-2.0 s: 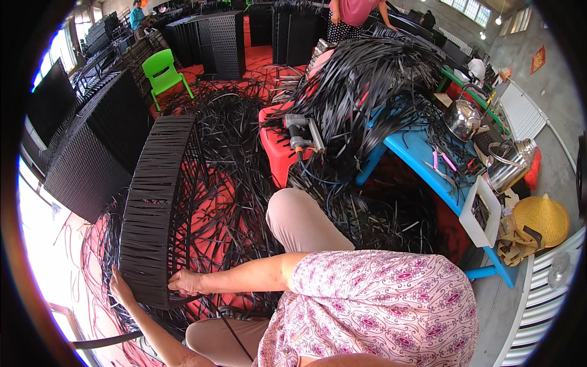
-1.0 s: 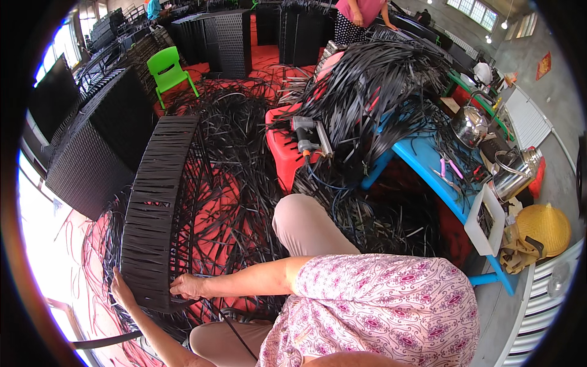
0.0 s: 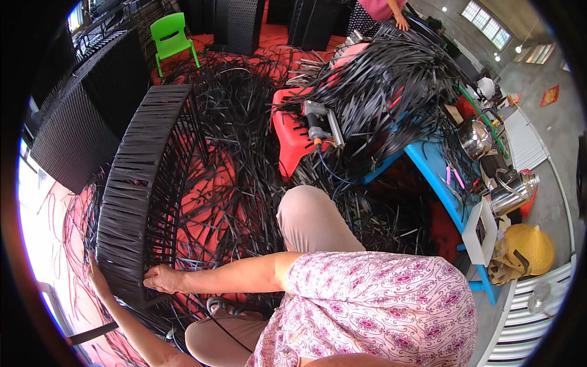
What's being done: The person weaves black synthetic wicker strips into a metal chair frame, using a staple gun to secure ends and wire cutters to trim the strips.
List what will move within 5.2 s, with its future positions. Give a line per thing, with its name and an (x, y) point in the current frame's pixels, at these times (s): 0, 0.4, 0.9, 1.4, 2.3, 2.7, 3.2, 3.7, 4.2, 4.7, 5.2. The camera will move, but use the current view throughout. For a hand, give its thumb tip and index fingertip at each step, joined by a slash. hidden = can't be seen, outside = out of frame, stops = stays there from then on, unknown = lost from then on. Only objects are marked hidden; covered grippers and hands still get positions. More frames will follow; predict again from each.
black wicker-wrapped metal chair frame: (142, 191) (130, 211) (152, 221) (162, 231) (162, 273) (160, 288) (159, 289) (158, 285) (154, 283) (153, 283) (157, 251)
black wicker strip: (218, 325) (218, 317) (217, 307) (222, 287) (178, 280) (181, 281) (181, 280) (175, 279) (168, 277) (161, 277) (161, 279)
left hand: (92, 261)/(88, 248) (90, 278)/(85, 264) (90, 255)/(94, 262) (88, 254)/(80, 257) (151, 318)/(156, 317) (183, 283)/(187, 283) (186, 283)/(185, 283) (174, 281)/(168, 280) (161, 278)/(168, 272) (161, 277)/(164, 275) (162, 279)/(162, 276)
right hand: (144, 283)/(149, 288) (143, 298)/(142, 300) (168, 290)/(169, 295) (188, 281)/(190, 284) (176, 279)/(178, 280) (177, 277)/(179, 280) (177, 279)/(181, 281) (171, 271)/(168, 272) (160, 273)/(158, 271) (158, 276)/(155, 273) (180, 192)/(166, 204)

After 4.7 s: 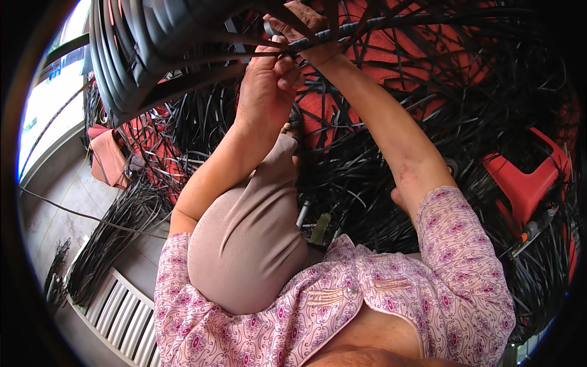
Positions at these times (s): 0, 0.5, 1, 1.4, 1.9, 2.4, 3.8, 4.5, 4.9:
black wicker-wrapped metal chair frame: (248, 28) (327, 3) (403, 32) (411, 70) (415, 72) (413, 75) (414, 73) (405, 69) (405, 69)
black wicker strip: (273, 33) (269, 40) (308, 54) (329, 92) (333, 103) (332, 67) (324, 43) (336, 96) (312, 59)
left hand: (274, 38)/(284, 43) (272, 42)/(279, 39) (288, 3)/(295, 10) (319, 40)/(326, 44) (321, 71)/(329, 61) (319, 67)/(325, 50) (317, 40)/(315, 37) (323, 79)/(329, 72) (306, 53)/(312, 46)
right hand: (271, 25)/(270, 16) (460, 22)/outside (492, 4)/outside (469, 26)/(445, 19) (329, 63)/(323, 85) (333, 72)/(327, 80) (320, 32)/(315, 28) (328, 56)/(316, 62) (325, 67)/(321, 65)

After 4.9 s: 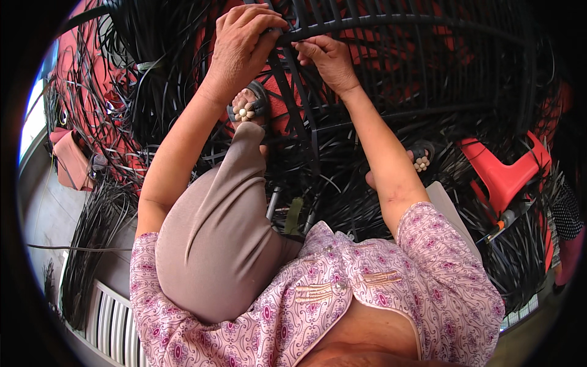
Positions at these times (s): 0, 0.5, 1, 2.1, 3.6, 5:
black wicker strip: (284, 37) (295, 15) (269, 24) (281, 49) (297, 40) (297, 42)
left hand: (278, 31)/(286, 22) (288, 22)/(286, 23) (276, 29)/(275, 25) (273, 46)/(259, 37) (290, 45)/(280, 39) (291, 46)/(279, 39)
right hand: (298, 46)/(293, 43) (291, 7)/(283, 2) (300, 40)/(291, 42) (287, 45)/(283, 49) (310, 30)/(305, 28) (307, 31)/(303, 34)

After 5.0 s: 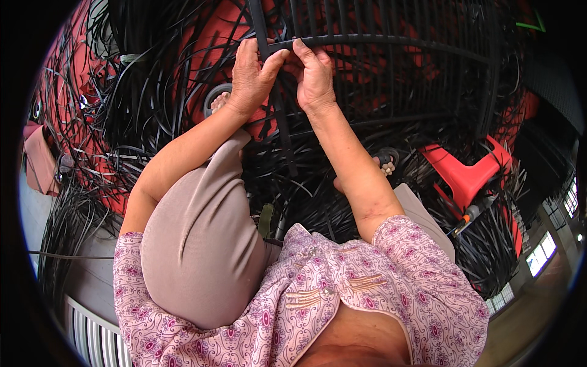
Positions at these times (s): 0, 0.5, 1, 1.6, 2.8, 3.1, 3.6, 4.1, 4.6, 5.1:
black wicker-wrapped metal chair frame: (376, 66) (375, 65) (376, 65) (378, 65) (346, 51) (364, 52) (371, 67) (379, 59) (401, 30) (415, 34)
grey pneumatic staple gun: (473, 213) (473, 213) (473, 213) (473, 213) (473, 213) (480, 208) (494, 202) (479, 111) (331, 87) (322, 88)
left hand: (282, 53)/(271, 45) (283, 53)/(270, 47) (280, 53)/(271, 44) (287, 54)/(273, 48) (269, 48)/(261, 46) (279, 47)/(267, 47) (278, 51)/(262, 46) (287, 53)/(268, 49) stops
right hand: (299, 41)/(294, 43) (293, 40)/(289, 44) (287, 41)/(284, 44) (290, 36)/(284, 40) (466, 132)/(477, 124) (486, 199)/(486, 203) (486, 197)/(490, 197) (461, 124)/(469, 123) (315, 121)/(324, 99) (308, 119)/(317, 113)

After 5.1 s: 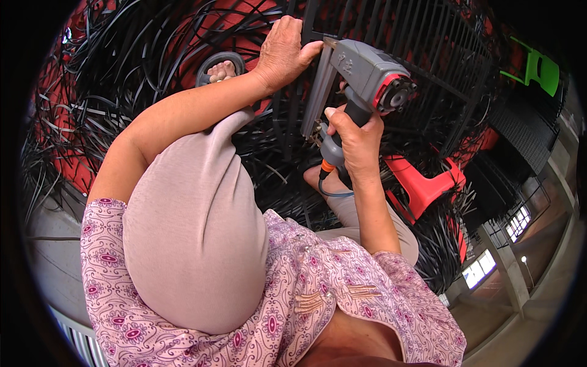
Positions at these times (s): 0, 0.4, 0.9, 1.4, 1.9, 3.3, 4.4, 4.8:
black wicker-wrapped metal chair frame: (413, 60) (412, 64) (352, 75) (350, 54) (376, 46) (376, 46) (348, 90) (348, 87)
grey pneumatic staple gun: (358, 87) (355, 87) (464, 149) (445, 207) (436, 214) stops
pink-handled wire cutters: hidden hidden hidden hidden (374, 312) outside (394, 69) (373, 57)
left hand: (318, 44)/(303, 29) (318, 45)/(303, 31) (318, 43)/(305, 34) (291, 26)/outside (173, 24)/(172, 20) unknown
right hand: (331, 110)/(337, 107) (329, 108)/(337, 94) (456, 152)/(455, 147) (438, 204)/(449, 210) (419, 248)/(426, 251) (502, 323)/(515, 308) (372, 71)/(396, 56) (358, 61)/(376, 48)

